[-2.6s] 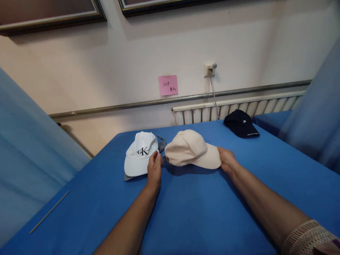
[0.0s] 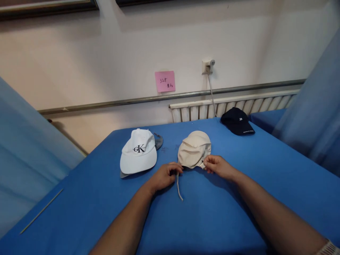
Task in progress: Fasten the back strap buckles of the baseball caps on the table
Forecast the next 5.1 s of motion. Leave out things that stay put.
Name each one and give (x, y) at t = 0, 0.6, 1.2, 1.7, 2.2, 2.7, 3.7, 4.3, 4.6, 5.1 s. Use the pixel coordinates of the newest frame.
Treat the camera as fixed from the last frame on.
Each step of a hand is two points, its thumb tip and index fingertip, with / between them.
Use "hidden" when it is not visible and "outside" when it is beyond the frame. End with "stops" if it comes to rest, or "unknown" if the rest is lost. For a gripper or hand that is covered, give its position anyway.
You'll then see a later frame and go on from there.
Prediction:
left hand: (175, 178)/(184, 176) (186, 193)/(192, 186) (188, 194)/(189, 186) (188, 176)/(186, 178) (188, 171)/(189, 173) stops
right hand: (202, 164)/(205, 166) (201, 162)/(204, 166) (200, 170)/(202, 173) (201, 176)/(194, 171) (198, 177)/(196, 174) (197, 172)/(195, 169) (198, 172)/(196, 170) stops

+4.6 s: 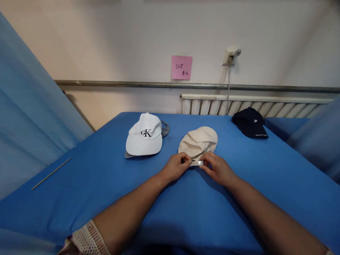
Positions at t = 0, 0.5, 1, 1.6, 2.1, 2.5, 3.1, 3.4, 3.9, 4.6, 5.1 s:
left hand: (192, 161)/(191, 165) (193, 163)/(192, 166) (193, 162)/(192, 165) (193, 163)/(193, 165) (194, 164)/(193, 166) (194, 165)/(193, 166) (195, 164)/(193, 166) (195, 169)/(195, 163) (194, 166)/(197, 161) stops

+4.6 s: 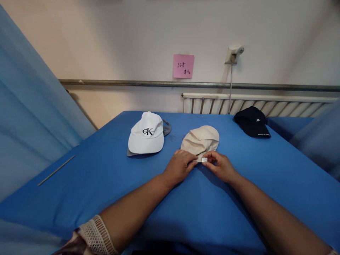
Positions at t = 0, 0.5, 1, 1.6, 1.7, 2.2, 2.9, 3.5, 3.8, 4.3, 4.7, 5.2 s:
right hand: (204, 163)/(203, 159) (204, 163)/(203, 159) (203, 164)/(202, 160) (203, 165)/(201, 162) (203, 165)/(201, 162) (203, 164)/(201, 160) (203, 164)/(201, 161) (203, 165)/(201, 161) (203, 165)/(201, 161) (206, 157)/(204, 156) (205, 157)/(206, 160) (205, 158)/(206, 152)

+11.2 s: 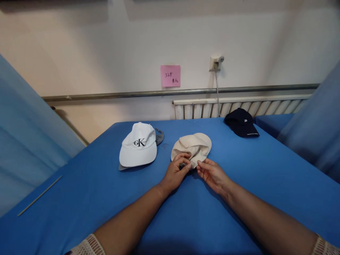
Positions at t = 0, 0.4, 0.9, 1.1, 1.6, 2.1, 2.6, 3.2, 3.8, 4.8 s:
right hand: (197, 162)/(198, 160) (198, 162)/(197, 157) (196, 169)/(194, 161) (195, 168)/(193, 161) (193, 169)/(193, 161) (193, 167)/(193, 165) (193, 167)/(198, 169) (194, 167)/(194, 163) (192, 168)/(195, 164) (193, 164)/(196, 161)

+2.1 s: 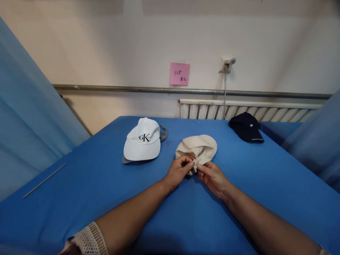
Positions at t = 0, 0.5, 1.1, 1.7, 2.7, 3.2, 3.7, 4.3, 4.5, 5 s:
left hand: (196, 163)/(194, 167) (198, 165)/(195, 169) (198, 165)/(193, 162) (196, 164)/(194, 162) (196, 163)/(194, 166) (195, 160)/(194, 162) (197, 165)/(195, 162) (200, 169)/(198, 161) (196, 166)/(198, 159) (197, 170)/(197, 164)
right hand: (198, 165)/(198, 164) (198, 165)/(202, 168) (198, 165)/(198, 162) (196, 166)/(199, 163) (198, 163)/(200, 160) (200, 163)/(201, 163) (203, 162)/(208, 164) (202, 162)/(205, 163) (200, 162)/(199, 166) (200, 161)/(201, 162)

